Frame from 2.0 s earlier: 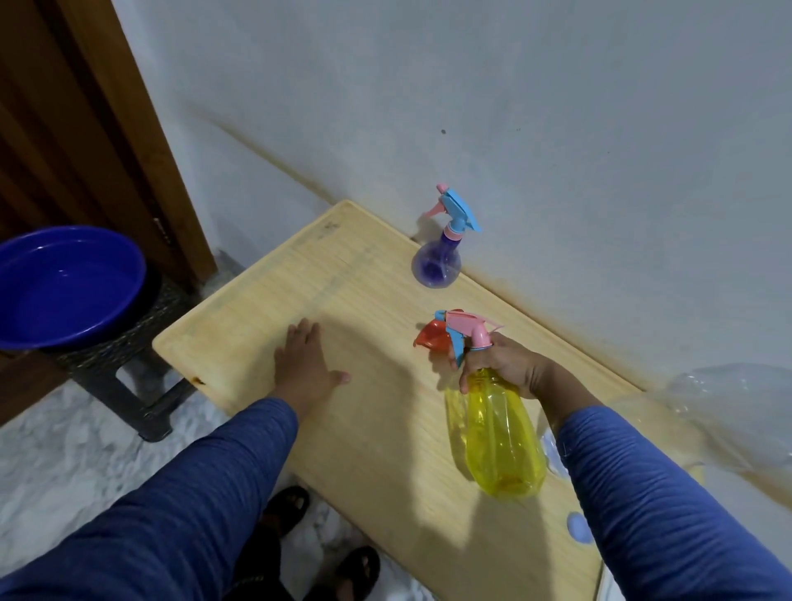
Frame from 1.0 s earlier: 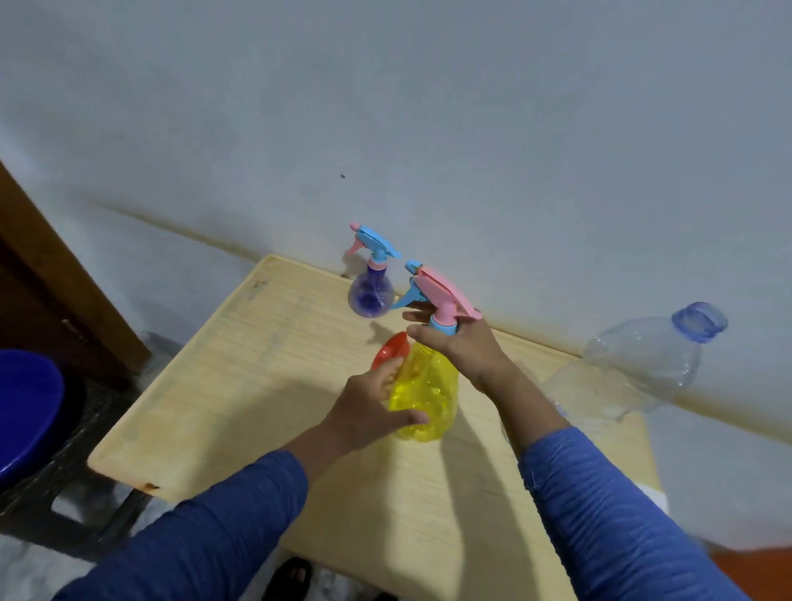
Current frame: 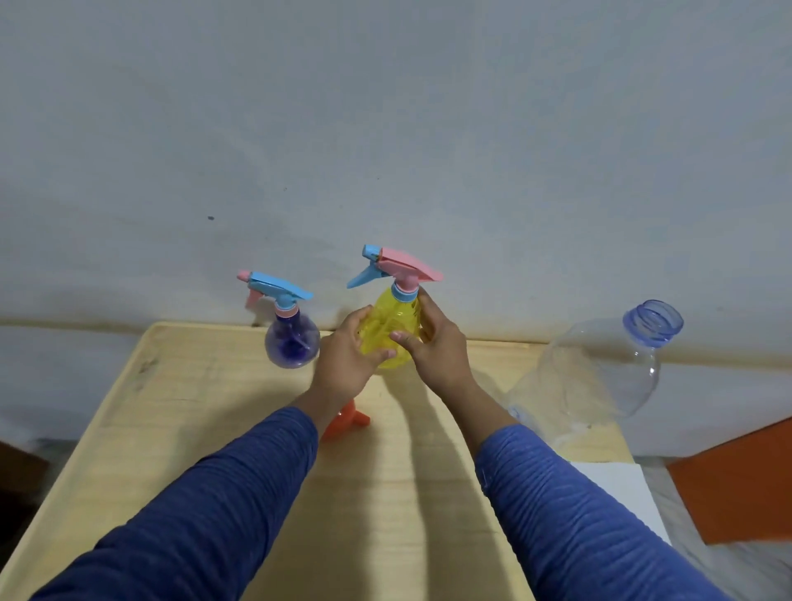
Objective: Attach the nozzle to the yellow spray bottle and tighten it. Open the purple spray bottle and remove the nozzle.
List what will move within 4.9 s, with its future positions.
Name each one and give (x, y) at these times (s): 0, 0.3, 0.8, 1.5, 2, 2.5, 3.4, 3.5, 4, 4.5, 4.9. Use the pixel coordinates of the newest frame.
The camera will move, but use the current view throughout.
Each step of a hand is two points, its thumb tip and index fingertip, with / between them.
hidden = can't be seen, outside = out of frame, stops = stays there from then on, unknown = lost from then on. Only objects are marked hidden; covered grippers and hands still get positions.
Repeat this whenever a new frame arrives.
purple round bottle: (292, 340) (292, 340) (292, 340) (292, 340) (294, 336) (294, 336) (326, 378) (349, 405) (385, 489) (384, 499) (382, 489)
blue spray nozzle with pink trigger: (277, 290) (277, 290) (277, 290) (277, 290) (278, 289) (285, 290) (315, 318) (344, 345) (392, 449) (390, 456) (390, 463)
left hand: (397, 353)/(373, 309) (392, 353)/(367, 315) (389, 352)/(366, 321) (345, 366)/(335, 348) (303, 353)/(280, 330) (296, 348)/(289, 320) (331, 412)/(308, 353) (359, 443)/(339, 383) (401, 530)/(377, 470) (403, 521)/(382, 468) (401, 521)/(381, 470)
right hand: (392, 336)/(406, 288) (391, 330)/(408, 289) (387, 334)/(397, 297) (373, 394)/(395, 352) (302, 363)/(328, 314) (285, 335)/(295, 309) (321, 384)/(328, 353) (349, 413)/(357, 381) (393, 506)/(392, 473) (387, 503)/(412, 458) (386, 493)/(406, 450)

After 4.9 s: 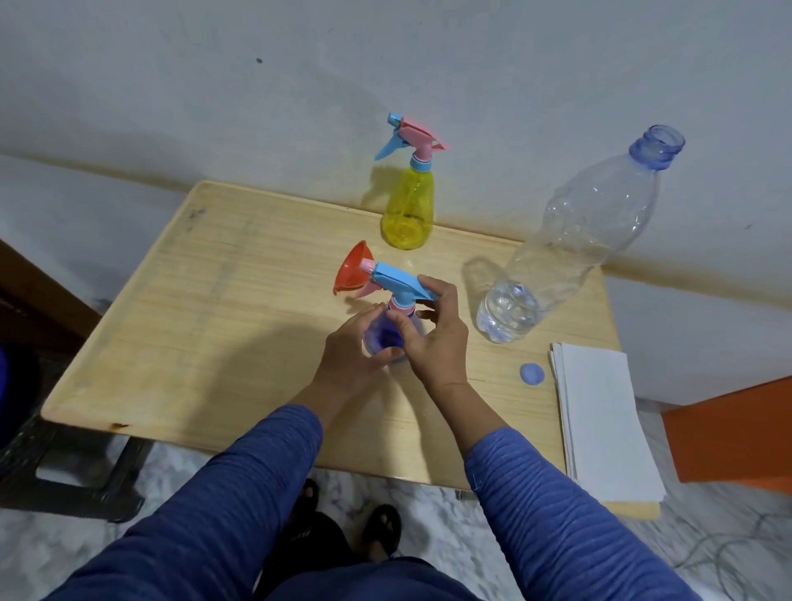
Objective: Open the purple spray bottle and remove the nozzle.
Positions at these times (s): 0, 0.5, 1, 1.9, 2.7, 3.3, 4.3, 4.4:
blue spray nozzle with pink trigger: (400, 284) (399, 283) (400, 292) (405, 292) (398, 163) (442, 259) (435, 289) (432, 287)
right hand: (394, 312)/(415, 278) (396, 309)/(412, 284) (396, 311)/(406, 256) (402, 308)/(415, 248) (398, 196)/(429, 132) (438, 274)/(463, 246) (425, 284)/(441, 255) (414, 279)/(425, 246)

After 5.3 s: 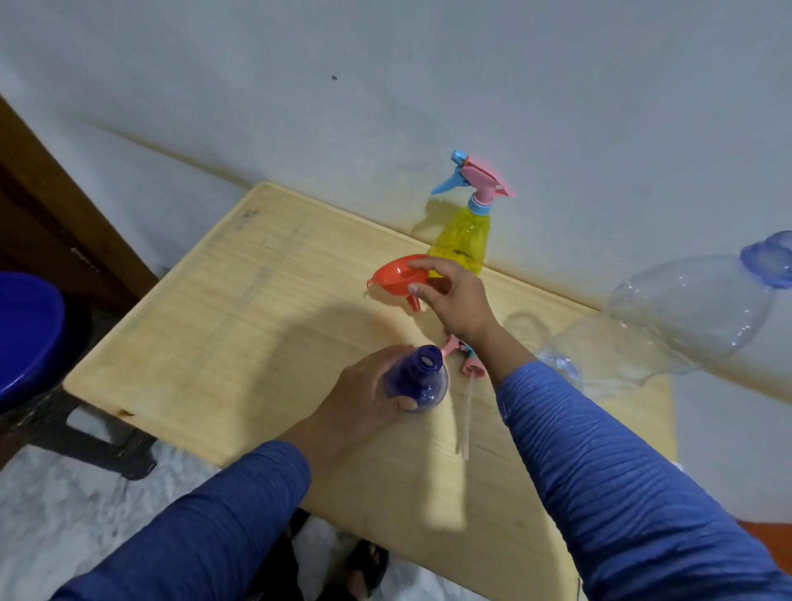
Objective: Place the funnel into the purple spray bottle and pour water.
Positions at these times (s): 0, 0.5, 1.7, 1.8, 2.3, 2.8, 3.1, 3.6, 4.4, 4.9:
red funnel: (406, 278) (456, 308) (438, 344) stops
large clear plastic bottle: (662, 322) (662, 322) (662, 322) (662, 322) (639, 333) (582, 311) (603, 379) (647, 392) (656, 379) (610, 388)
left hand: (421, 403)/(412, 350) (429, 408)/(430, 363) (416, 405)/(415, 356) (414, 403)/(415, 355) (416, 408)/(417, 364) (419, 409)/(417, 358) (419, 407)/(419, 353) stops
right hand: (409, 290)/(407, 267) (467, 331)/(478, 300) (518, 371)/(561, 320) (563, 361)/(632, 319) (590, 313)/(768, 274) (549, 322)/(594, 204) (563, 391)/(527, 291) (594, 393)/(517, 320) (586, 383)/(501, 320) (562, 389)/(518, 296)

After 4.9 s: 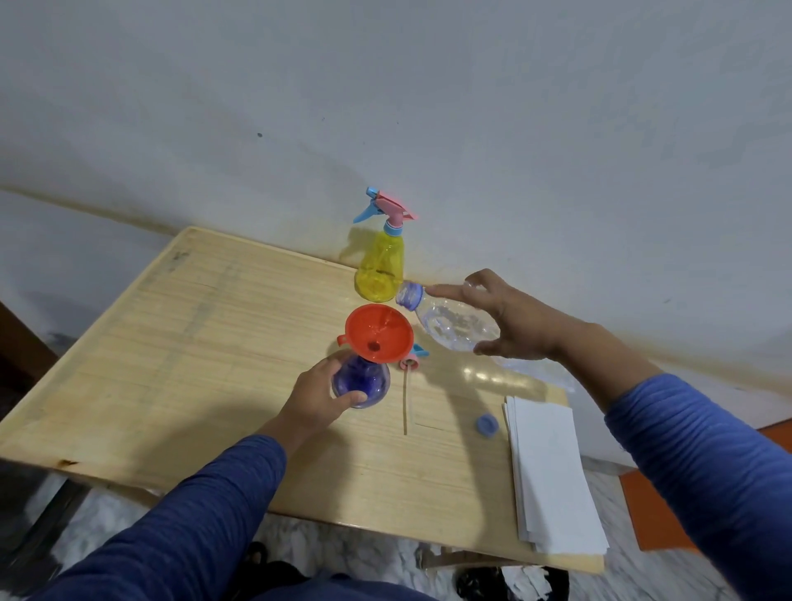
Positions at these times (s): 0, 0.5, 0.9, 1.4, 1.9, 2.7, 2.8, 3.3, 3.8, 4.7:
blue spray nozzle with pink trigger: (416, 354) (416, 354) (416, 354) (416, 354) (416, 354) (416, 354) (416, 354) (416, 354) (416, 354) (402, 331)
red funnel: (377, 335) (377, 335) (377, 335) (377, 335) (380, 334) (384, 317) (387, 316) (369, 303) (365, 315) (350, 317)
large clear plastic bottle: (501, 337) (514, 303) (520, 307) (520, 298) stops
right hand: (473, 349)/(430, 281) (494, 301)/(567, 238) (493, 304)/(581, 257) (517, 302)/(542, 269) (418, 345)/(400, 323) (412, 330)/(405, 320) (414, 321)/(407, 311) (394, 308)/(385, 301) (388, 318)/(380, 311) (407, 343)/(413, 335)

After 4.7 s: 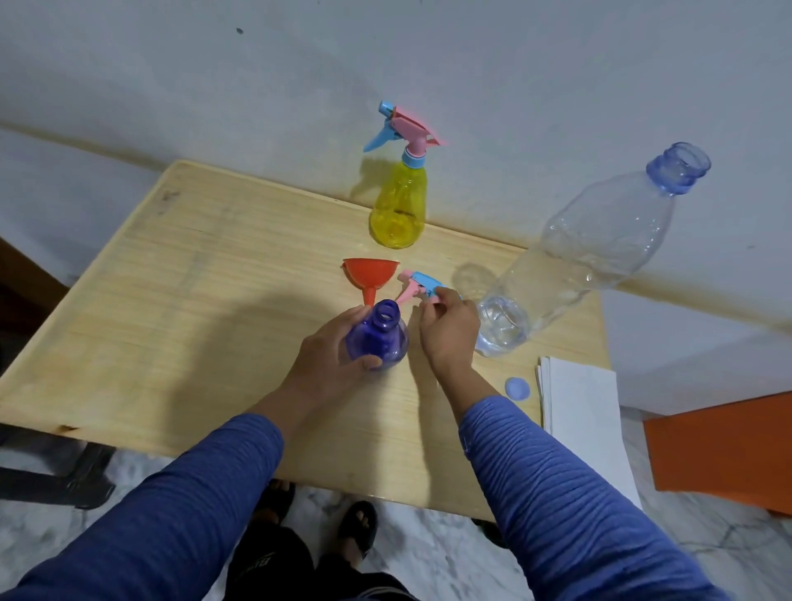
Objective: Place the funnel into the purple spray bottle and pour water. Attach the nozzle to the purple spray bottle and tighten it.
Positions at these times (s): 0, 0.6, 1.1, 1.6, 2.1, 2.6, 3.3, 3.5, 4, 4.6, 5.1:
blue spray nozzle with pink trigger: (423, 285) (487, 161) (405, 251) (389, 286) (385, 285) (391, 277) (400, 289) stops
right hand: (429, 299)/(436, 289) (465, 199)/(495, 201) (394, 277)/(447, 237) (379, 310)/(394, 266) (386, 311)/(391, 265) (382, 308)/(411, 248) (378, 321)/(390, 271) (391, 321)/(391, 271) (384, 319)/(389, 275) (368, 322)/(385, 273) (382, 316)/(391, 277)

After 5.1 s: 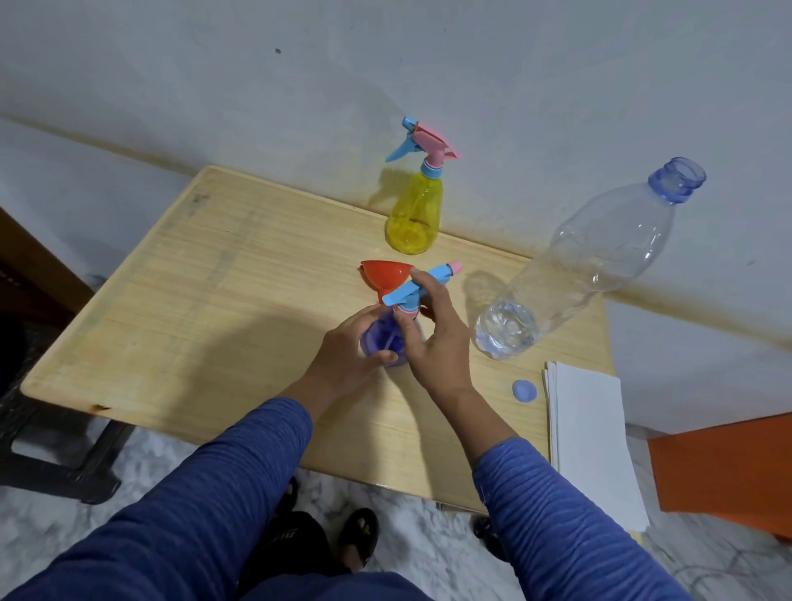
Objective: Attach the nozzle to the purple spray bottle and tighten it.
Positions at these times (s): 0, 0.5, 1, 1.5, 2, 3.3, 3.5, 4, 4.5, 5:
purple round bottle: (387, 337) (387, 336) (387, 336) (386, 336) (386, 333) (416, 367) (418, 368) (366, 323) (384, 296) (358, 241)
blue spray nozzle with pink trigger: (415, 288) (414, 289) (417, 289) (418, 287) (418, 279) (375, 281) (377, 282) (394, 244) (404, 215) (368, 164)
left hand: (400, 351)/(392, 307) (397, 351)/(392, 312) (398, 352)/(391, 307) (400, 350)/(393, 311) (405, 351)/(383, 295) (284, 337)/(218, 314) (285, 336)/(218, 313) (307, 318)/(265, 301) (374, 312)/(369, 268) (348, 258)/(335, 213)
right hand: (400, 313)/(410, 276) (390, 311)/(408, 273) (397, 313)/(410, 272) (388, 307)/(469, 256) (389, 295)/(433, 257) (360, 288)/(347, 290) (363, 289)/(348, 281) (366, 242)/(357, 218) (374, 217)/(365, 212) (354, 231)/(361, 207)

